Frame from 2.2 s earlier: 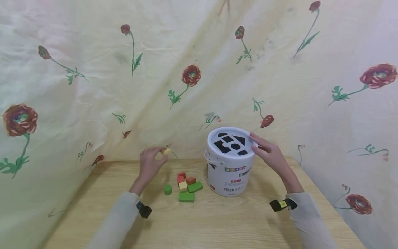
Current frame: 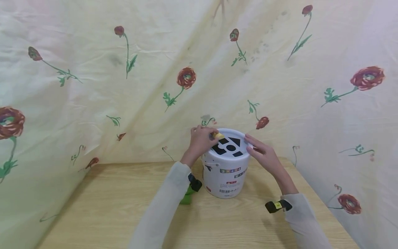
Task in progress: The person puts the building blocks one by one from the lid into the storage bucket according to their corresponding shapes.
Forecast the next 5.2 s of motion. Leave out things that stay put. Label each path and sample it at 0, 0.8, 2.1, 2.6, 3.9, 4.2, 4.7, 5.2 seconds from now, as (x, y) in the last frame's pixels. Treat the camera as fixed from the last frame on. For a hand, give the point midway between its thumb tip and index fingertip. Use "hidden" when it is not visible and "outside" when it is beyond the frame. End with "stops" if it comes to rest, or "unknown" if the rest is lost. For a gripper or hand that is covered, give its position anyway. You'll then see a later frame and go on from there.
left hand: (225, 135) (224, 135) (221, 132) (208, 133) (195, 174) (195, 180) stops

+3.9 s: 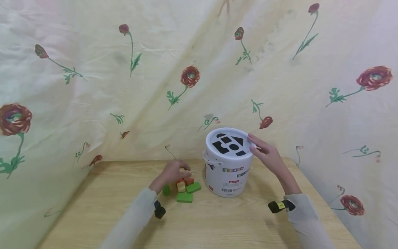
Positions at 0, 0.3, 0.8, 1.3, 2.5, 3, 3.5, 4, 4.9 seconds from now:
red triangular block: (189, 181) (189, 181) (189, 181) (190, 179) (190, 173) (190, 158) (195, 139) (214, 131) (231, 132)
left hand: (197, 173) (198, 178) (198, 180) (199, 179) (199, 173) (197, 158) (202, 140) (220, 132) (238, 132)

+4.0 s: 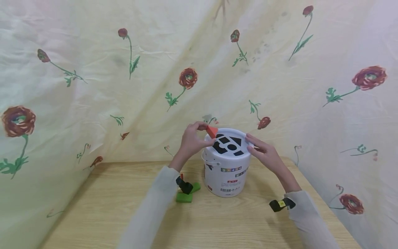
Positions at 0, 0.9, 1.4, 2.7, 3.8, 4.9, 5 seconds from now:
red triangular block: (212, 131) (229, 132) (235, 133) hidden hidden hidden hidden
left hand: (218, 133) (236, 132) (241, 133) (241, 135) (214, 137) (203, 181) (203, 183)

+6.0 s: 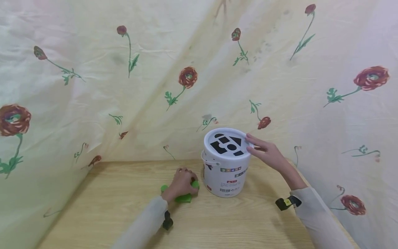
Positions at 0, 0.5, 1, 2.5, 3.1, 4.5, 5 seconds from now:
green rectangular block: (195, 185) (194, 179) (191, 164) (229, 140) (238, 146) hidden hidden
left hand: (204, 186) (203, 181) (200, 163) (237, 136) (247, 140) (247, 141) (238, 138)

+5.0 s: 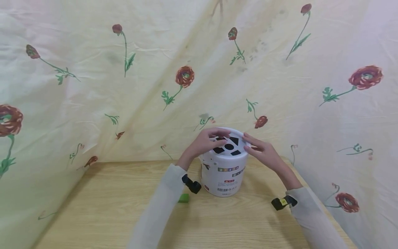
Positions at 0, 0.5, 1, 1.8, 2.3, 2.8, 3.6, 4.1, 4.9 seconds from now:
red triangular block: hidden (176, 176) (176, 176) (176, 176) (178, 174) (179, 173) (183, 173) (183, 167) (179, 153)
left hand: (235, 137) (211, 139) (194, 151) (183, 170) (184, 174) (187, 174) (190, 175) (192, 168) (188, 154)

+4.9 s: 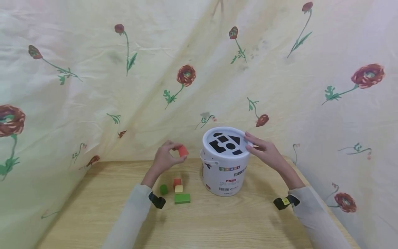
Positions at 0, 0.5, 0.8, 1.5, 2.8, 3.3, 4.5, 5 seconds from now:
red triangular block: (183, 151) (188, 139) (194, 129) (219, 122) (233, 133) (234, 134) hidden hidden
left hand: (191, 152) (195, 139) (200, 131) (223, 124) (239, 134) (239, 136) (240, 130) (221, 130)

